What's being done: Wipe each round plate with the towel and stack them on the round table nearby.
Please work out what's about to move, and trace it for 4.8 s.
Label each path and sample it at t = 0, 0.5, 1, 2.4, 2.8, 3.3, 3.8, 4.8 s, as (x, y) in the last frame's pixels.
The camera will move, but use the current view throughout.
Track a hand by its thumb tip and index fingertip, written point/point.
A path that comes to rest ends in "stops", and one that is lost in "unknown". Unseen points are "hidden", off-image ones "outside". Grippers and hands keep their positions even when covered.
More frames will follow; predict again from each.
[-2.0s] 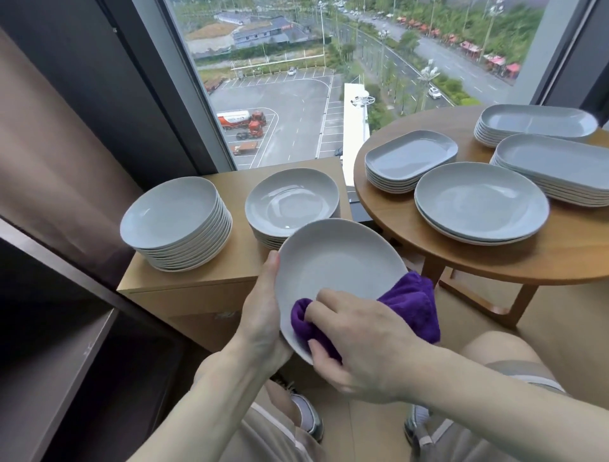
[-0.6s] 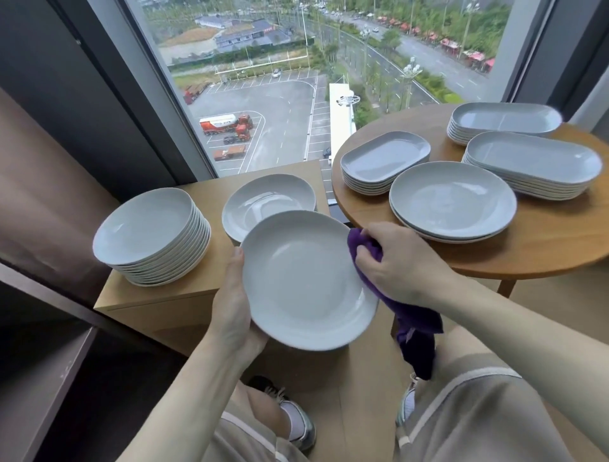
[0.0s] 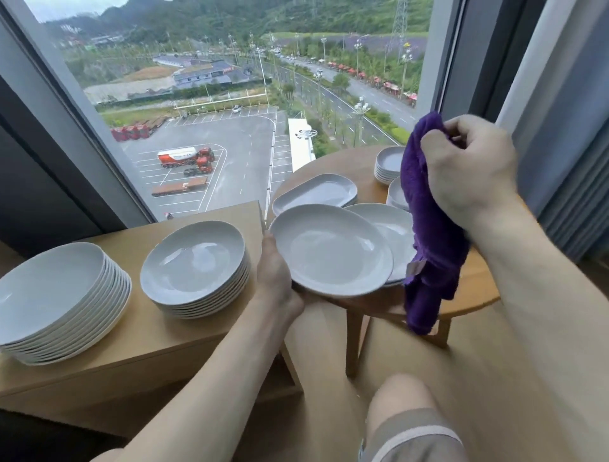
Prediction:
purple towel: (433, 229) (428, 237) (389, 271) (329, 355) (329, 357) (328, 358) (283, 375) (170, 430)
round gray plate: (330, 250) (365, 234) (368, 242) stops
round gray plate: (192, 262) (192, 262) (192, 262) (185, 272) (183, 265) (176, 274) (219, 372) (232, 365)
left hand: (279, 227)/(307, 224) (300, 213)/(311, 218) (309, 238)/(319, 255) (167, 309)/(168, 302) (163, 297)/(166, 303) (147, 313)/(151, 296) (173, 404)/(210, 354) (135, 340)/(212, 344)
right hand: (433, 130)/(425, 147) (423, 146)/(418, 163) (357, 193)/(360, 208) (283, 288)/(283, 296) (282, 290)/(285, 300) (281, 287)/(285, 300) (228, 292)/(257, 311) (172, 448)/(131, 379)

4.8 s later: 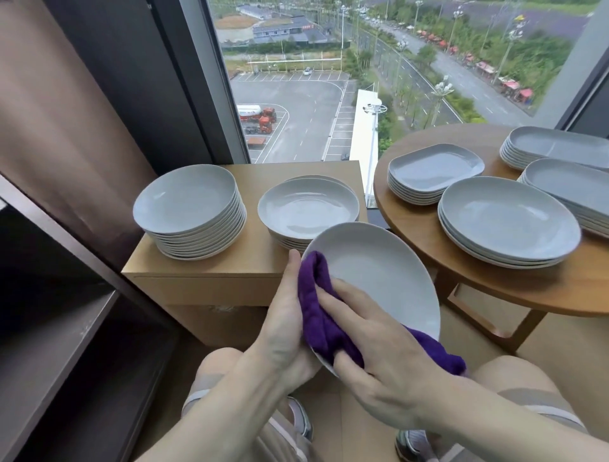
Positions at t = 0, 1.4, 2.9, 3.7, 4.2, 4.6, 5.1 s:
purple towel: (333, 329) (347, 303) (457, 290) outside (598, 256) (581, 258) (488, 270)
round gray plate: (373, 295) (329, 277) (397, 307) (515, 206) (503, 208) (516, 213) (516, 213)
left hand: (296, 250)/(354, 272) (262, 234)/(308, 234) (322, 266)/(347, 256) (453, 182)/(468, 189) (444, 185)/(440, 194) (420, 218)/(418, 228) (293, 220)/(299, 241)
right hand: (332, 344)/(304, 279) (367, 316)/(348, 287) (428, 227)/(445, 229) outside (607, 153)/outside (576, 166)/(590, 176) (461, 213)/(477, 214)

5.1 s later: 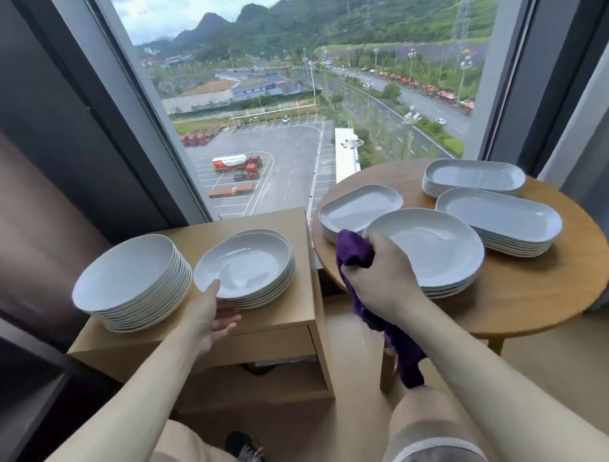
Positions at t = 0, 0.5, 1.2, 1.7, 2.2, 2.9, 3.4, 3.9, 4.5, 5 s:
purple towel: (376, 312) (341, 351) (307, 344) (249, 356) (260, 339) (251, 378) (333, 334) (233, 372) (326, 327) (273, 356)
round gray plate: (243, 265) (244, 265) (234, 336) (261, 357) (275, 358) (233, 333) (236, 332) (238, 331) (289, 368) (246, 341)
left hand: (220, 281)/(232, 300) (227, 286)/(238, 295) (198, 370)/(230, 327) (219, 400)/(262, 327) (252, 377)/(273, 327) (158, 312)/(217, 303) unknown
right hand: (348, 261)/(359, 261) (319, 302)/(332, 302) (291, 291)/(285, 296) (241, 385)/(244, 302) (260, 375)/(249, 293) (281, 396)/(242, 364) (293, 360)/(258, 308) (225, 408)/(204, 373) (278, 358)/(252, 310) (241, 422)/(198, 386)

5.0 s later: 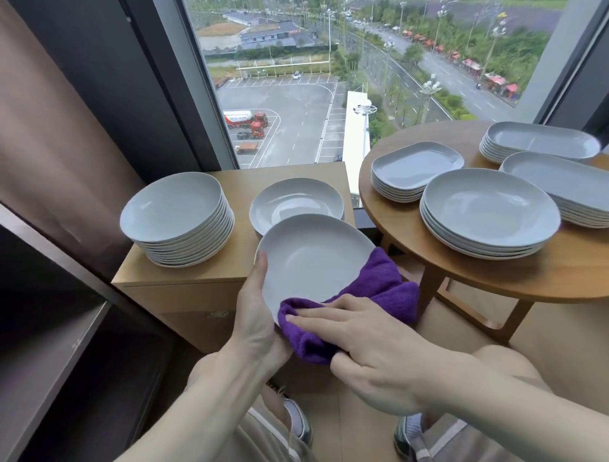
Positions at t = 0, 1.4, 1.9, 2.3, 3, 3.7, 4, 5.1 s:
purple towel: (366, 293) (387, 290) (415, 319) (475, 269) (548, 240) (578, 249) (543, 263) (340, 266)
round gray plate: (319, 281) (329, 276) (338, 283) (367, 237) (453, 194) (460, 202) (456, 205) (494, 202)
left hand: (265, 249)/(304, 256) (273, 238)/(306, 250) (285, 252)/(323, 247) (321, 215)/(348, 214) (423, 167)/(441, 178) (436, 177)/(423, 191) (422, 195)/(429, 205) (322, 249)/(329, 249)
right hand: (339, 350)/(283, 316) (333, 332)/(298, 316) (391, 273)/(366, 265) (463, 204)/(444, 198) (557, 169)/(540, 169) (561, 166)/(549, 183) (522, 184)/(510, 198) (342, 221)/(333, 216)

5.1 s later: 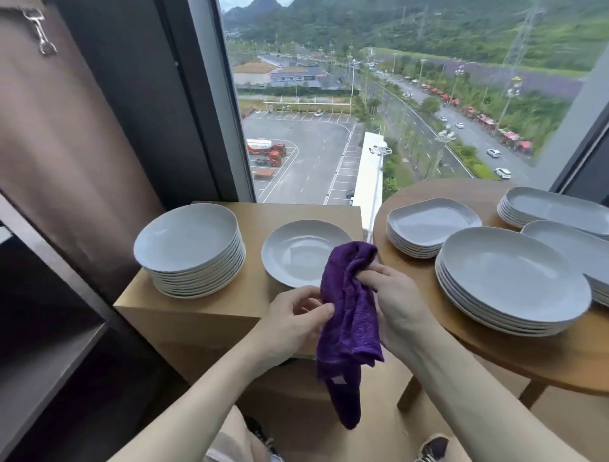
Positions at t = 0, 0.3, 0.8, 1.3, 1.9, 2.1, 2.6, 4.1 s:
purple towel: (348, 324) (324, 309) (338, 328) (395, 347) (415, 333) (413, 320) (377, 378) (357, 359)
round gray plate: (304, 252) (304, 252) (304, 252) (307, 254) (308, 253) (300, 293) (323, 345) (306, 333)
left hand: (332, 305)/(339, 304) (314, 281)/(322, 290) (266, 272)/(268, 270) (274, 277)/(274, 279) (281, 255)/(284, 248) (266, 300)/(288, 267) (277, 297)/(320, 299) (271, 298)/(300, 292)
right hand: (354, 277)/(346, 269) (330, 275)/(325, 266) (332, 298)/(337, 273) (383, 316)/(388, 280) (416, 285)/(402, 271) (417, 284)/(401, 275) (356, 348)/(359, 293) (355, 369)/(337, 332)

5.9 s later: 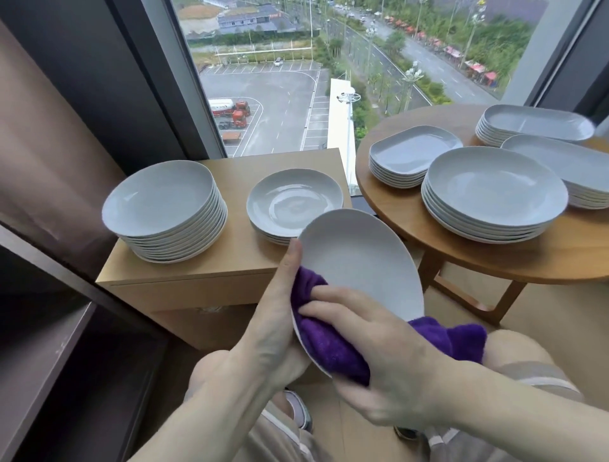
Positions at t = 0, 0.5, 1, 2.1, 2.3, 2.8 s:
purple towel: (347, 348) (356, 311) (353, 289) (583, 233) (590, 236) outside
round gray plate: (357, 286) (348, 285) (340, 285) (467, 180) (479, 176) (480, 181)
right hand: (331, 365)/(302, 310) (350, 326)/(333, 297) (356, 318)/(333, 271) (554, 155)/(566, 146) (566, 159)/(576, 147) (601, 177)/(603, 172)

